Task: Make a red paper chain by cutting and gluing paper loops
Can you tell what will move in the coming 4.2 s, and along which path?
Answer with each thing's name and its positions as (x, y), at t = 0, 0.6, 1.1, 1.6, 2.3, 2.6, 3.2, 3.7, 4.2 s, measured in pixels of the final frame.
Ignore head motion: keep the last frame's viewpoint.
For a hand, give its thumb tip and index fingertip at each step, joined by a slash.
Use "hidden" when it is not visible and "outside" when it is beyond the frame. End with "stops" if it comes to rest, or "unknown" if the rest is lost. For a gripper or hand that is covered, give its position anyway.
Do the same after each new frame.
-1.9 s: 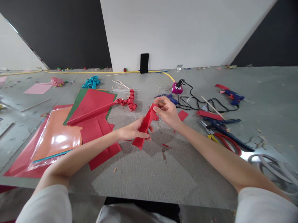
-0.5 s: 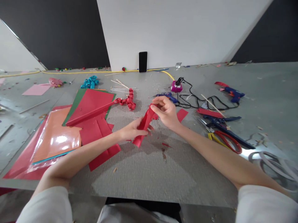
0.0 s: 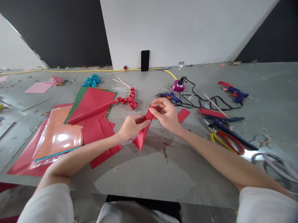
red paper strip: (144, 128) (143, 128) (143, 129) (143, 129) (145, 126) (145, 126) (145, 126) (144, 123) (147, 119)
right hand: (149, 108)/(153, 104) (150, 108)/(155, 104) (149, 109)/(154, 105) (150, 110)/(153, 104) (150, 107)/(153, 111) (150, 107)/(151, 110) (150, 107)/(151, 108) (145, 113)/(146, 115) (146, 110)/(148, 113)

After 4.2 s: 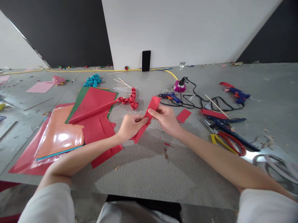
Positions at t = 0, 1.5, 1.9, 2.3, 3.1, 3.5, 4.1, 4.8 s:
red paper strip: (148, 119) (158, 106) (158, 103) (161, 103) (158, 107) (158, 107) (154, 116) (152, 124)
left hand: (149, 118)/(147, 125) (150, 119)/(147, 125) (148, 117)/(147, 121) (148, 118)/(147, 123) (147, 119)/(147, 124) (149, 120)/(147, 124) (155, 123)/(150, 125) (152, 118)/(148, 122)
right hand: (147, 111)/(149, 114) (163, 97)/(164, 101) (163, 97)/(164, 103) (149, 111)/(150, 111) (167, 93)/(168, 95) (170, 91)/(170, 94) (164, 97)/(159, 99) (152, 108)/(155, 115)

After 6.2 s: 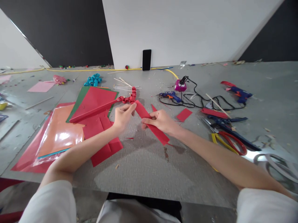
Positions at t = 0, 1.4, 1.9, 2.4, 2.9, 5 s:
red paper strip: (151, 123) (142, 127) (137, 110) (136, 102) (139, 105) (141, 108)
left hand: (136, 103)/(132, 114) (140, 102)/(132, 113) (136, 97)/(131, 106) (137, 99)/(135, 105) (148, 115)/(144, 115) (144, 122)/(139, 106)
right hand: (139, 121)/(142, 125) (140, 118)/(143, 123) (138, 123)/(142, 127) (143, 118)/(145, 123) (147, 114)/(148, 117) (143, 119)/(145, 121)

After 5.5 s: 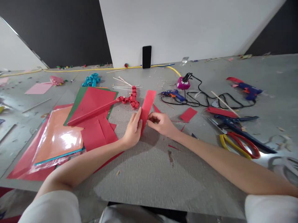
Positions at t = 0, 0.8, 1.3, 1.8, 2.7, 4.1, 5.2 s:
red paper strip: (146, 111) (140, 111) (139, 113) (132, 108) (135, 110) (135, 112) (134, 113)
blue hot glue gun: (174, 94) (174, 94) (173, 94) (173, 85) (157, 98) stops
left hand: (142, 120)/(143, 107) (145, 117)/(143, 119) (146, 118)/(144, 118) (139, 112)/(137, 112) (142, 114)/(141, 114) (141, 113)/(140, 118) (141, 112)/(141, 119)
right hand: (145, 122)/(147, 123) (158, 106)/(157, 107) (178, 98)/(178, 94) (171, 94)/(171, 91) (156, 107)/(160, 100) (156, 108)/(160, 100) (158, 106)/(158, 99)

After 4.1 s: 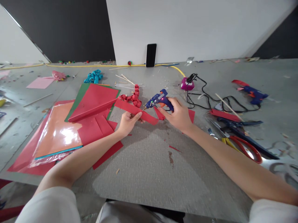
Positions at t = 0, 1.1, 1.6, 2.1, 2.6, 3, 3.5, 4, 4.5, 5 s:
blue hot glue gun: (159, 98) (159, 99) (159, 99) (160, 99) (160, 98) (162, 97) (169, 99) stops
left hand: (143, 112)/(142, 117) (144, 112)/(143, 118) (142, 111)/(142, 117) (141, 110)/(140, 115) (140, 109)/(139, 115) (138, 109)/(138, 114) (142, 111)/(141, 116) (146, 117)/(141, 117) (146, 116)/(145, 119) (146, 115)/(145, 120)
right hand: (158, 108)/(163, 100) (161, 106)/(162, 99) (162, 106)/(162, 99) (163, 106)/(162, 99) (163, 106)/(163, 99) (165, 105)/(165, 98) (167, 101)/(174, 95) (151, 118)/(152, 118) (151, 118)/(153, 118) (160, 108)/(160, 110)

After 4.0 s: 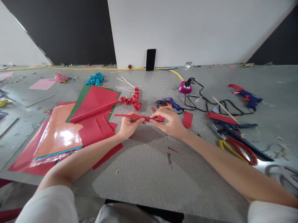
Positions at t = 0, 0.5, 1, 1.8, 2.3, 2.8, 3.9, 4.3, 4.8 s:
red paper strip: (138, 117) (138, 117) (137, 115) (137, 114) (136, 114) (139, 118) (137, 115) (134, 114) (131, 113)
left hand: (145, 118)/(141, 118) (146, 118)/(144, 121) (145, 116)/(144, 121) (142, 114)/(141, 117) (142, 115)/(141, 117) (148, 119)/(145, 121) (146, 117)/(144, 120) (143, 115)/(143, 116) (141, 114)/(141, 116)
right hand: (150, 120)/(151, 120) (151, 120)/(152, 120) (159, 110)/(159, 112) (156, 111)/(157, 113) (166, 103)/(168, 118) (149, 120)/(151, 117) (150, 117)/(150, 117) (158, 110)/(159, 114) (160, 107)/(156, 108)

